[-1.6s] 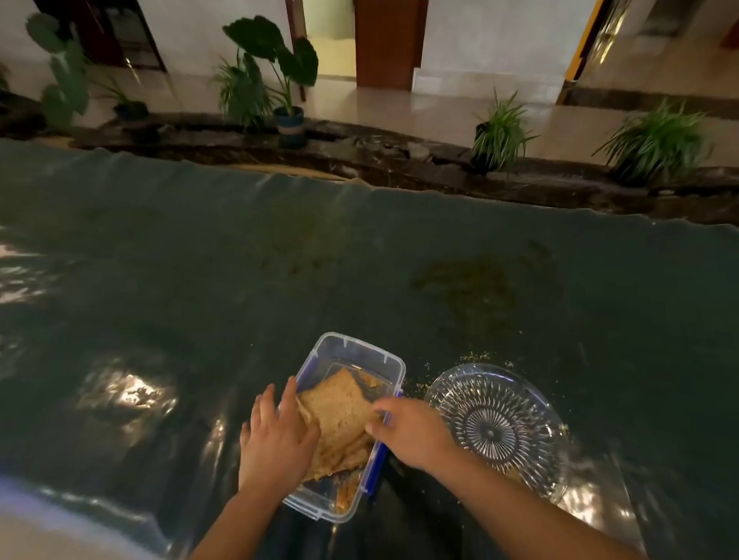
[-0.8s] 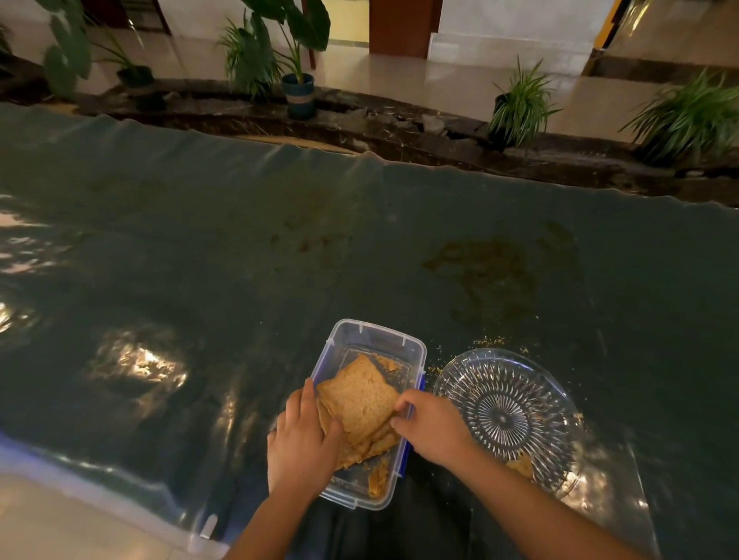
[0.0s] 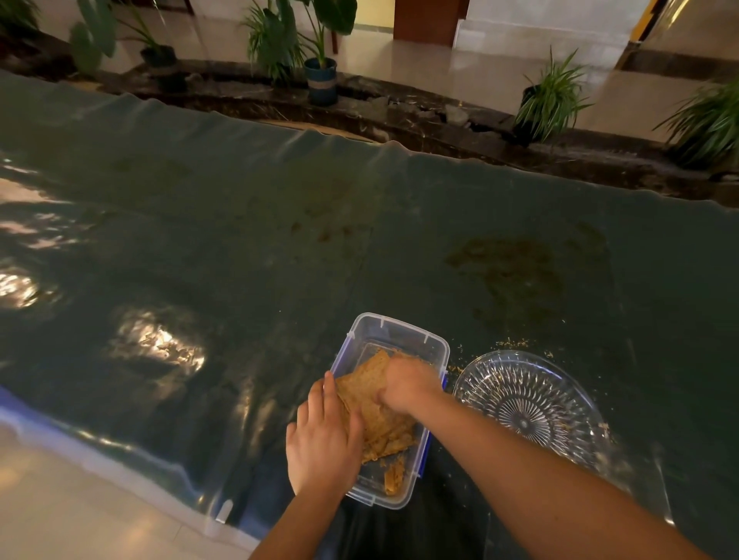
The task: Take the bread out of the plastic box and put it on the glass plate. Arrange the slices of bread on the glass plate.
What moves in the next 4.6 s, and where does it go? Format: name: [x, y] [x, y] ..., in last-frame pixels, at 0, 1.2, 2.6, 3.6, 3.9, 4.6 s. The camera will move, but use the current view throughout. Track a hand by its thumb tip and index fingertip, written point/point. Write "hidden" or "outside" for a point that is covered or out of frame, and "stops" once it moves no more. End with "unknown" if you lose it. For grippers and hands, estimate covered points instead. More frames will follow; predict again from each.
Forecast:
slice of bread: [369, 398] [521, 389] [526, 393] stops
slice of bread: hidden [379, 419] [374, 424] [418, 377] [512, 376] [549, 462]
left hand: [354, 407]/[328, 376] [360, 403]/[330, 375] [356, 399]/[329, 377] [353, 397]/[329, 373] [323, 413]/[331, 373] [323, 389]/[343, 351]
right hand: [376, 391]/[390, 377] [524, 389]/[537, 381] [363, 394]/[372, 395] [413, 350]/[432, 335] [517, 355]/[533, 335] [545, 440]/[557, 430]

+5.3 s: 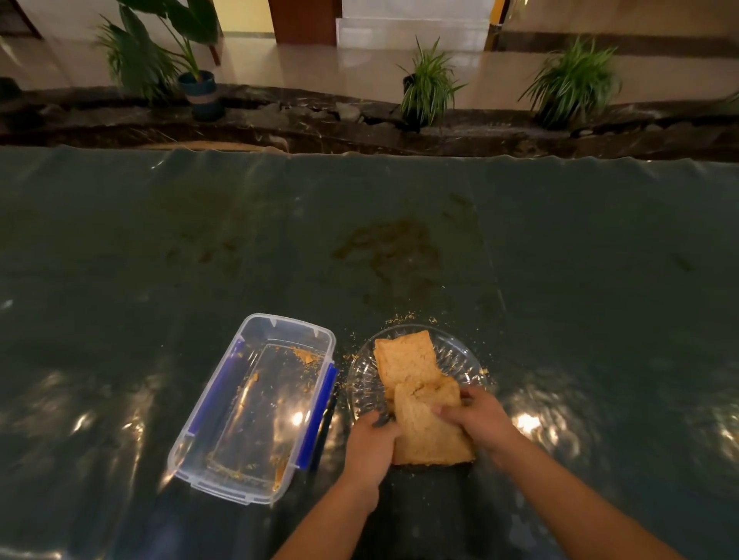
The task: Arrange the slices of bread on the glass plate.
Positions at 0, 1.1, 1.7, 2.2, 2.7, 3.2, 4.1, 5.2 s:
slice of bread: [406, 359] [408, 357] [413, 351] [414, 351] [414, 351] [414, 351] [411, 344] [451, 356]
slice of bread: [431, 423] [432, 430] [432, 430] [429, 429] [416, 425] [413, 419] [410, 417] [394, 398]
left hand: [403, 431]/[399, 417] [391, 372]/[376, 354] [395, 366]/[385, 347] [405, 420]/[413, 409] [400, 417]/[396, 399] [390, 411]/[381, 385] [391, 418]/[378, 389] [389, 390]/[372, 360]
right hand: [431, 410]/[443, 397] [426, 360]/[434, 365] [434, 357]/[437, 352] [430, 412]/[441, 398] [424, 409]/[433, 396] [433, 406]/[436, 394] [427, 343]/[436, 337] [474, 370]/[484, 359]

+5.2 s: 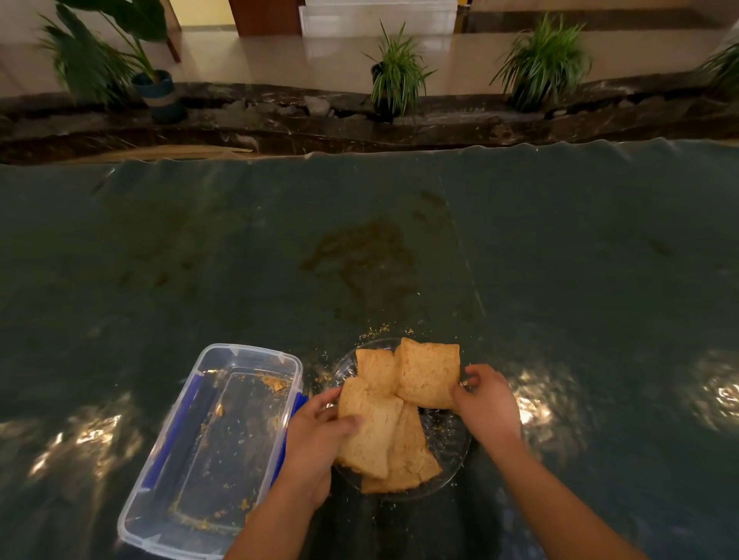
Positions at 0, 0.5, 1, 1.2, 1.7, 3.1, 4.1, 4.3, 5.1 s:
slice of bread: [428, 373] [432, 372] [432, 372] [432, 372] [432, 372] [433, 372] [412, 371] [414, 366] [433, 404]
slice of bread: [368, 426] [358, 409] [369, 412] stops
left hand: [361, 421]/[343, 387] [352, 406]/[333, 379] [352, 416]/[338, 379] [358, 418]/[344, 378] [360, 422]/[355, 397] [391, 480]/[394, 456] [381, 487]/[377, 444] [381, 489]/[375, 443] [381, 470]/[373, 434]
right hand: [454, 385]/[464, 372] [443, 427]/[441, 416] [413, 425]/[425, 411] [414, 427]/[426, 414] [414, 424]/[425, 413] [449, 384]/[466, 381] [428, 384]/[443, 384] [433, 377]/[439, 369] [457, 408]/[460, 397]

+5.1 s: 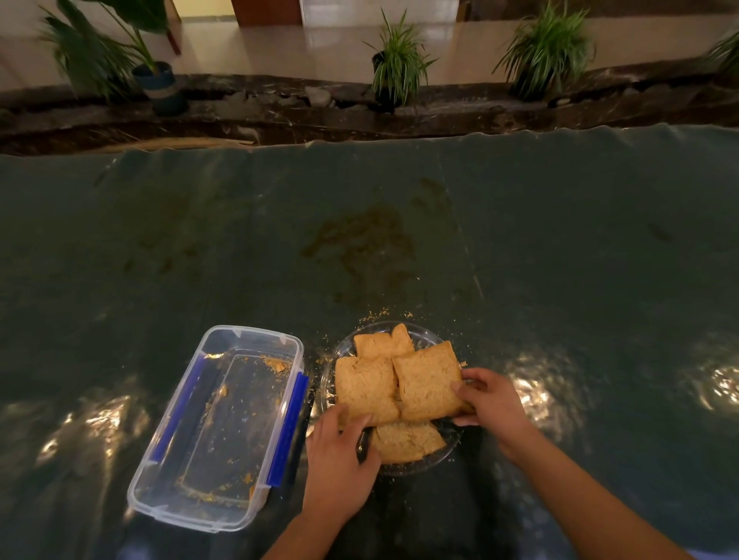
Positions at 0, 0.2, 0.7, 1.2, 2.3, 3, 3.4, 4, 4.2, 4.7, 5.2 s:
left hand: [379, 445]/[372, 411] [379, 446]/[372, 413] [367, 423]/[361, 392] [364, 370]/[367, 355] [388, 432]/[366, 354] [384, 425]/[362, 355] [397, 451]/[396, 405] [376, 474]/[381, 447] [373, 474]/[377, 446] [375, 471]/[378, 442] [373, 463]/[375, 434]
right hand: [454, 386]/[457, 377] [452, 389]/[454, 381] [454, 384]/[456, 371] [418, 347]/[413, 353] [453, 372]/[461, 366] [446, 374]/[448, 362] [414, 407]/[407, 386] [438, 446]/[436, 439] [433, 455]/[432, 443] [446, 450]/[442, 434] [445, 431]/[445, 410]

